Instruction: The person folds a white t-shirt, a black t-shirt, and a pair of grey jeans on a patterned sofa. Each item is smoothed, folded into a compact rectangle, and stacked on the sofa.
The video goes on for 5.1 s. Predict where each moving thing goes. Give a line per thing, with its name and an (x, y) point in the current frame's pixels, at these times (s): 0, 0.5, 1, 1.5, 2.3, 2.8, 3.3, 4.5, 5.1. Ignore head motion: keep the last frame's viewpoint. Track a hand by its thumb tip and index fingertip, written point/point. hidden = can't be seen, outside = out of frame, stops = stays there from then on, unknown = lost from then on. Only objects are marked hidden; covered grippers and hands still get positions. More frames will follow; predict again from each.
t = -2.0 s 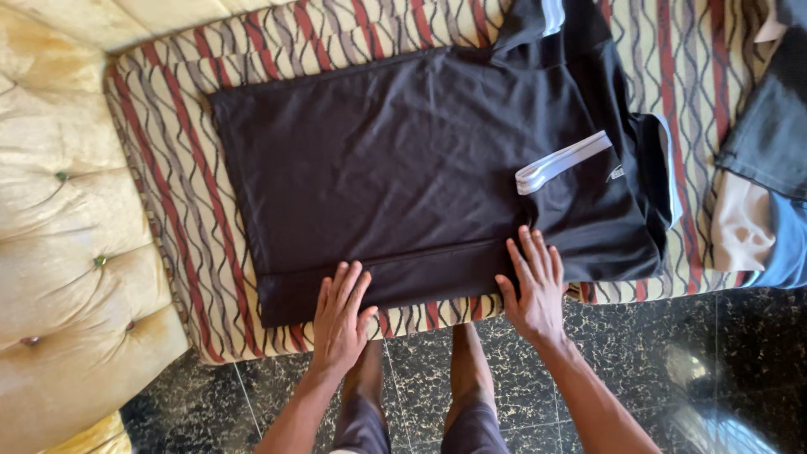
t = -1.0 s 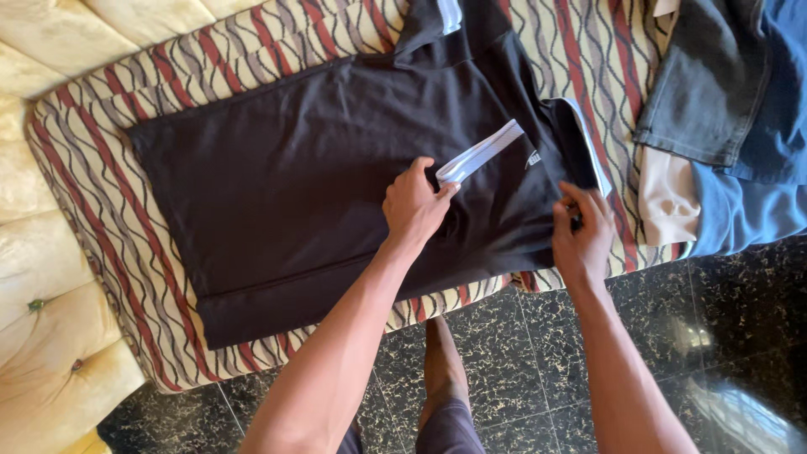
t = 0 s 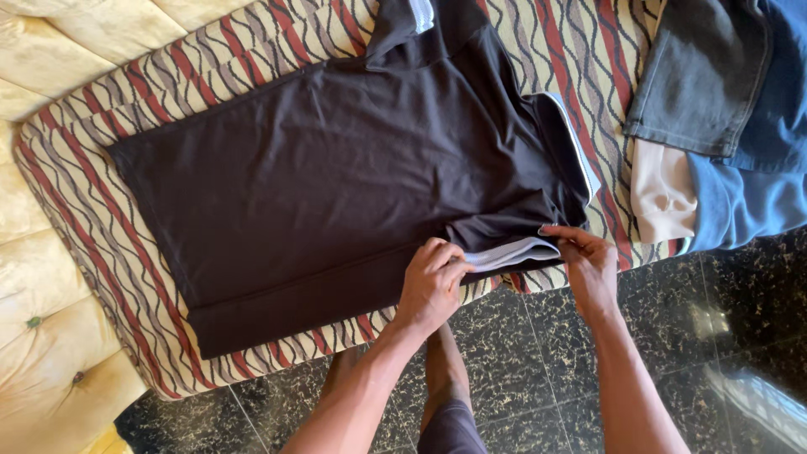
black polo shirt with white trim: (356, 187) (357, 188) (351, 185) (356, 180) (346, 181) (325, 175) (347, 210) (357, 220) (355, 213)
left hand: (463, 269)/(469, 268) (462, 258)/(466, 235) (283, 158)/(270, 130) (171, 130)/(157, 121) (159, 126)/(143, 116) (147, 143)/(140, 136) (175, 241)/(168, 223) (181, 224)/(144, 217) (162, 205)/(143, 213)
right hand: (559, 240)/(547, 227) (551, 237)/(559, 217) (493, 113)/(496, 95) (529, 28)/(538, 33) (452, 27)/outside outside (494, 162)/(495, 143) (544, 107)/(559, 113) (528, 70)/(557, 60)

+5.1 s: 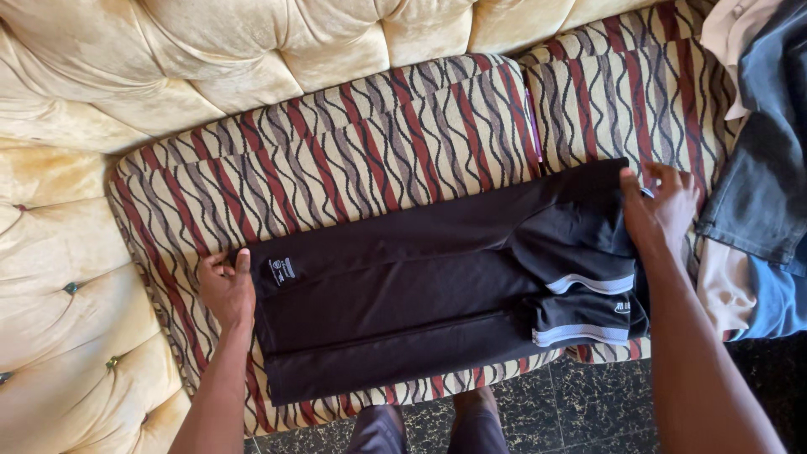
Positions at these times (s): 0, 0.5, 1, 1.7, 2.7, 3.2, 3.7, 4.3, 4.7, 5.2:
black polo shirt with white trim: (448, 284) (449, 280) (444, 278) (443, 285) (464, 284) (457, 285) (459, 288) (458, 289) (462, 286) (503, 285)
left hand: (247, 253)/(226, 258) (232, 252)/(223, 256) (245, 283)/(239, 295) (281, 285)/(286, 290) (559, 277)/(554, 244) (544, 253)/(543, 240) (549, 232)/(514, 220) (533, 243)/(516, 227) (560, 194)/(562, 181) (611, 175)/(605, 169)
right hand: (625, 174)/(650, 168) (612, 165)/(627, 165) (627, 201)/(652, 197) (612, 253)/(623, 238) (647, 262)/(634, 237) (600, 220)/(604, 191) (602, 213)/(608, 205) (626, 210)/(628, 213) (639, 220)/(641, 224) (665, 325)/(664, 318)

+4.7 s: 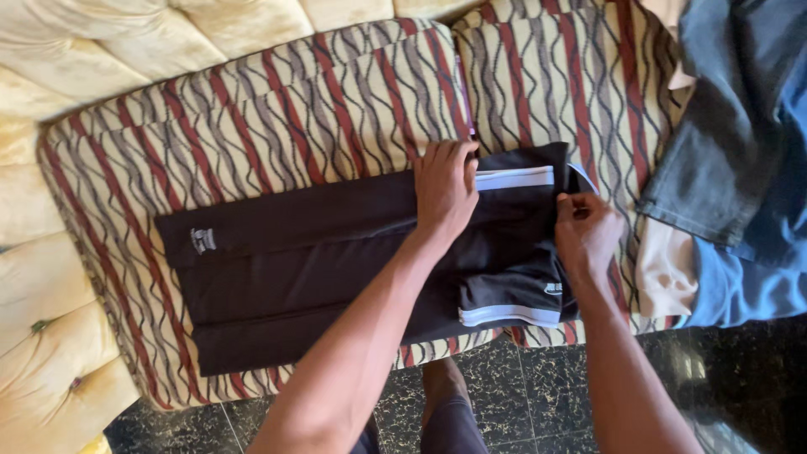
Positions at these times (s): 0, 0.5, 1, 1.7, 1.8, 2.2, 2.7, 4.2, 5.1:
black polo shirt with white trim: (376, 259) (410, 260) (398, 248) (409, 247) (411, 249) (395, 233) (404, 244) stops
left hand: (472, 162)/(473, 149) (546, 149)/(543, 143) (546, 138)/(545, 132) (550, 132)/(546, 119) (552, 134)/(549, 120) (596, 179)/(600, 177) (566, 246)/(564, 240) (527, 133)/(531, 115) (266, 260)/(239, 222)
right hand: (563, 194)/(568, 199) (591, 307)/(593, 300) (586, 303)/(588, 307) (597, 281)/(598, 288) (597, 281)/(599, 290) (601, 280)/(600, 290) (627, 290)/(603, 283) (614, 281)/(617, 285) (434, 230)/(433, 198)

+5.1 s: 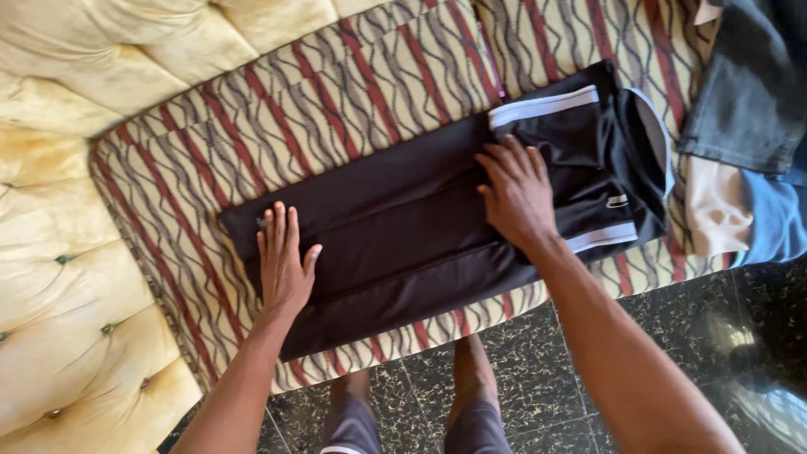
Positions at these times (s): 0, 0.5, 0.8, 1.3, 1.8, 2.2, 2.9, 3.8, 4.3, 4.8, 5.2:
black polo shirt with white trim: (448, 217) (448, 217) (448, 217) (443, 218) (443, 214) (408, 232) (436, 228) (441, 224) (439, 221) (433, 225) (434, 226)
left hand: (318, 243)/(290, 207) (263, 256)/(239, 225) (236, 227)/(213, 217) (233, 220)/(218, 217) (242, 221)/(236, 225) (212, 224)/(207, 230) (299, 209)/(309, 194) (318, 175)/(317, 161) (327, 170)/(326, 167) (276, 177)/(269, 168) (283, 196)/(276, 191)
right hand: (483, 188)/(479, 155) (449, 221)/(442, 191) (315, 335)/(314, 297) (287, 367)/(279, 324) (292, 355)/(282, 309) (266, 368)/(257, 324) (354, 326)/(348, 326) (377, 315)/(372, 302) (387, 318)/(380, 311) (335, 331)/(369, 301) (302, 364)/(313, 303)

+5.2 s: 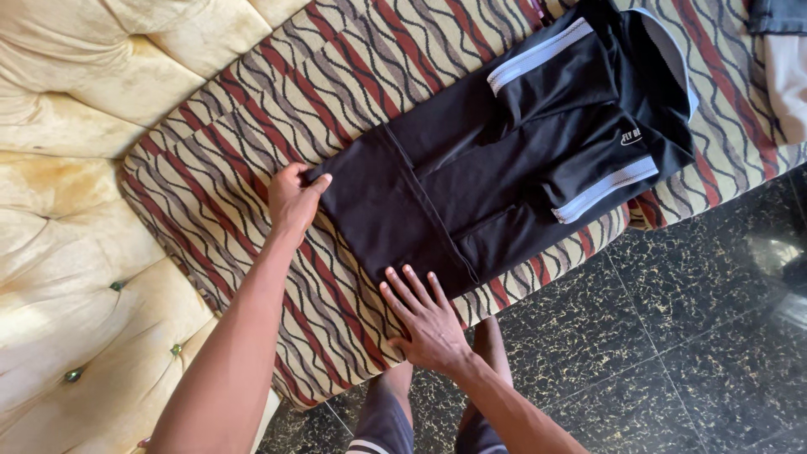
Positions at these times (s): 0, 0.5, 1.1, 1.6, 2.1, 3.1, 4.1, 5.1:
black polo shirt with white trim: (502, 170) (481, 171) (386, 205) (449, 184) (478, 171) (509, 125) (512, 140) (520, 136)
left hand: (328, 177)/(318, 175) (311, 181)/(304, 187) (218, 196)/(213, 176) (432, 72)/(438, 65) (501, 61)/(501, 52) (486, 35)/(500, 28) (396, 185)/(416, 181) (462, 63)/(433, 16)
right hand: (387, 346)/(384, 282) (389, 330)/(376, 282) (323, 355)/(303, 319) (530, 236)/(513, 235) (573, 214)/(569, 214) (593, 167)/(604, 179) (594, 242)/(576, 225) (608, 105)/(648, 67)

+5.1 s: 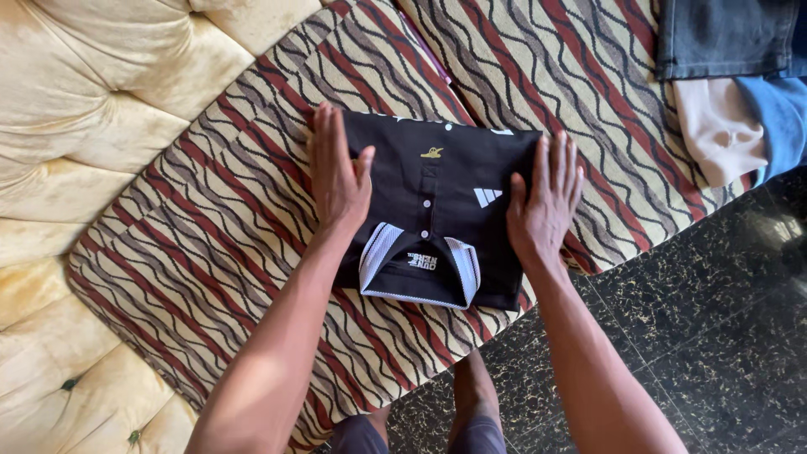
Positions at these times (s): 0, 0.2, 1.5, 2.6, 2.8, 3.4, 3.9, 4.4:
black polo shirt with white trim: (435, 208) (434, 206) (438, 255) outside outside outside outside outside
left hand: (368, 144)/(330, 105) (353, 177)/(318, 154) (342, 269)/(351, 274) outside outside outside outside outside
right hand: (516, 172)/(548, 133) (535, 203)/(563, 184) (541, 288)/(537, 268) outside outside outside outside outside

